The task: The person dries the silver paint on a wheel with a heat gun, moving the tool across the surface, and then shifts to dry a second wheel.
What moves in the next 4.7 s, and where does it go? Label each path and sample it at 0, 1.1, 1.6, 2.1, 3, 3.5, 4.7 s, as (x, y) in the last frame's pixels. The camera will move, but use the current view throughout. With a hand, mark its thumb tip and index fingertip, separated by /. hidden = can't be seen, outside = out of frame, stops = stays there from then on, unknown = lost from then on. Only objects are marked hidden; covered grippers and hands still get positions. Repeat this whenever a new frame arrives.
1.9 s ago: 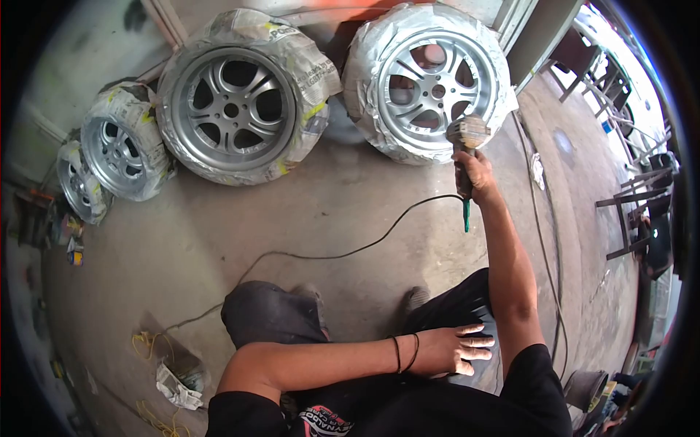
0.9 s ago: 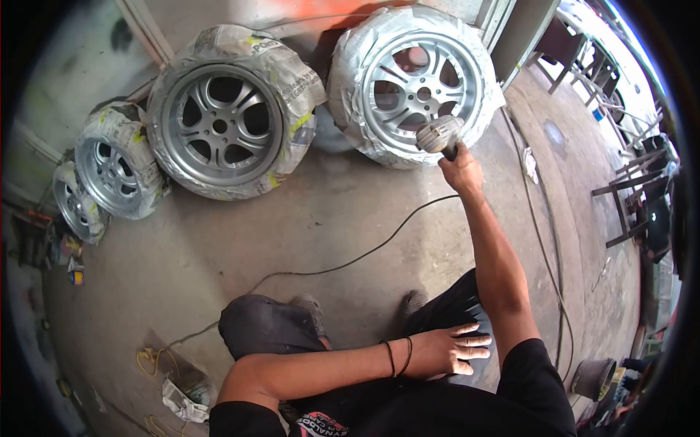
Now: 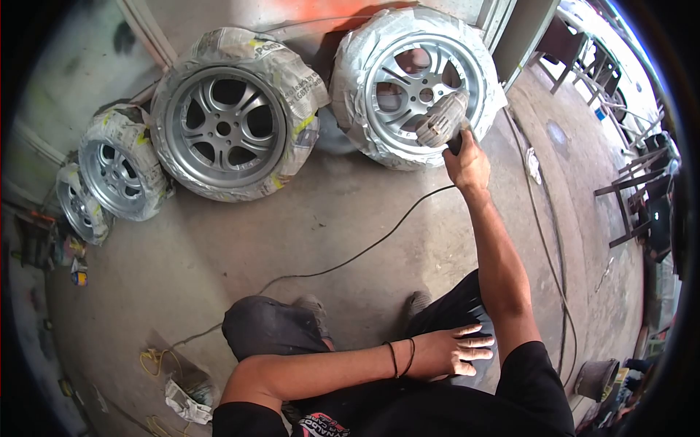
corded heat gun: (445, 122) (472, 110) (493, 107) (485, 105) (466, 112) (454, 112) (454, 110)
right hand: (448, 151)/(462, 131) (462, 127)/(473, 120) (495, 116)/(483, 124) (487, 114)/(472, 122) (476, 118)/(457, 128) (463, 119)/(447, 131) (446, 127)/(444, 126)

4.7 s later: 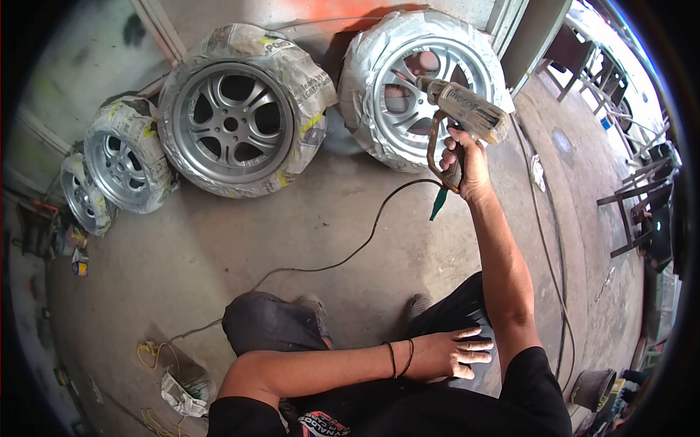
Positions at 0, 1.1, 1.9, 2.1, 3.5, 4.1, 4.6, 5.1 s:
corded heat gun: (462, 114) (472, 123) (472, 125) (475, 127) (457, 139) (482, 133) (475, 139) (450, 137)
left hand: (448, 374)/(467, 377) (450, 373)/(468, 377) (455, 375)/(469, 377) (457, 375)/(469, 375) (472, 402)/(497, 397) (399, 248)/(412, 205) (392, 290)/(395, 264) (391, 293)/(390, 272)
right hand: (453, 130)/(451, 129) (463, 134)/(461, 138) (458, 140)/(458, 143) (461, 141)/(459, 144) (446, 160)/(451, 165) (465, 146)/(467, 150) (464, 148)/(463, 152) (443, 146)/(445, 149)

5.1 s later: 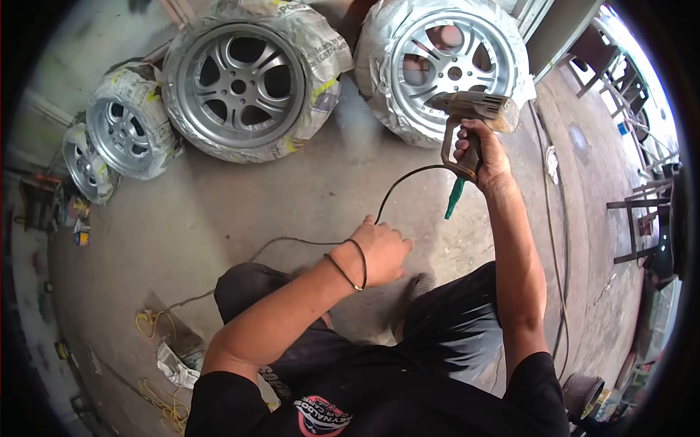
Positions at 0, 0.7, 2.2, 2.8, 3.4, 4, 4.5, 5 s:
corded heat gun: (472, 113) (460, 102) (461, 111) (460, 114) (460, 114) (474, 118) (506, 119) (508, 129)
left hand: (398, 272)/(398, 248) (401, 280)/(404, 254) (401, 289)/(405, 265) (402, 291)/(405, 267) (402, 297)/(404, 274) (403, 301)/(405, 278) (410, 306)/(418, 287) (454, 347)/(486, 339)
right hand: (464, 120)/(466, 125) (451, 113)/(452, 118) (447, 124)/(447, 127) (446, 125)/(446, 129) (447, 127)/(447, 131) (458, 129)/(459, 135) (482, 123)/(486, 126) (488, 137)/(491, 142)

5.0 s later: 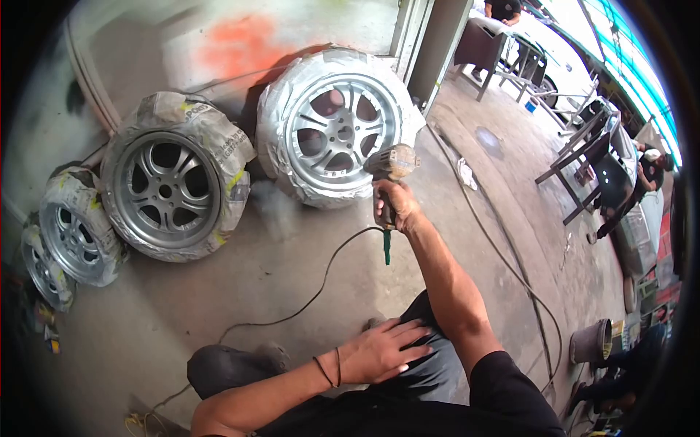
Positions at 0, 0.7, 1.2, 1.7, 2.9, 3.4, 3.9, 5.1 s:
corded heat gun: (392, 168) (390, 175) (379, 174) (360, 180) (364, 172) (368, 168) (370, 158) (398, 134)
left hand: (403, 367)/(428, 350) (401, 379)/(428, 370) (398, 377)/(426, 366) (398, 376)/(426, 364) unknown
right hand: (375, 183)/(380, 186) (380, 186)/(383, 195) (366, 193)/(374, 198) (360, 201)/(369, 198) (370, 192)/(382, 178) (375, 190)/(387, 178) (375, 184)/(388, 163) (389, 150)/(390, 148)

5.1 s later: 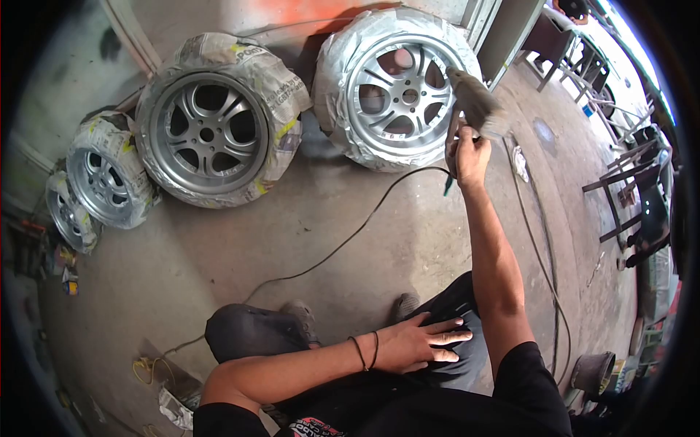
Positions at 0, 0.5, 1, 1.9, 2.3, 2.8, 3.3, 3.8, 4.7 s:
corded heat gun: (474, 108) (485, 109) (471, 107) (468, 109) (465, 110) (461, 111) (455, 112) (461, 111) (452, 118)
right hand: (462, 123)/(462, 121) (483, 115)/(469, 121) (466, 114)/(456, 120) (457, 122)/(454, 125) (453, 122)/(449, 126) (449, 124)/(447, 128) (443, 125)/(441, 128) (446, 126)/(444, 129) (439, 135)/(440, 138)

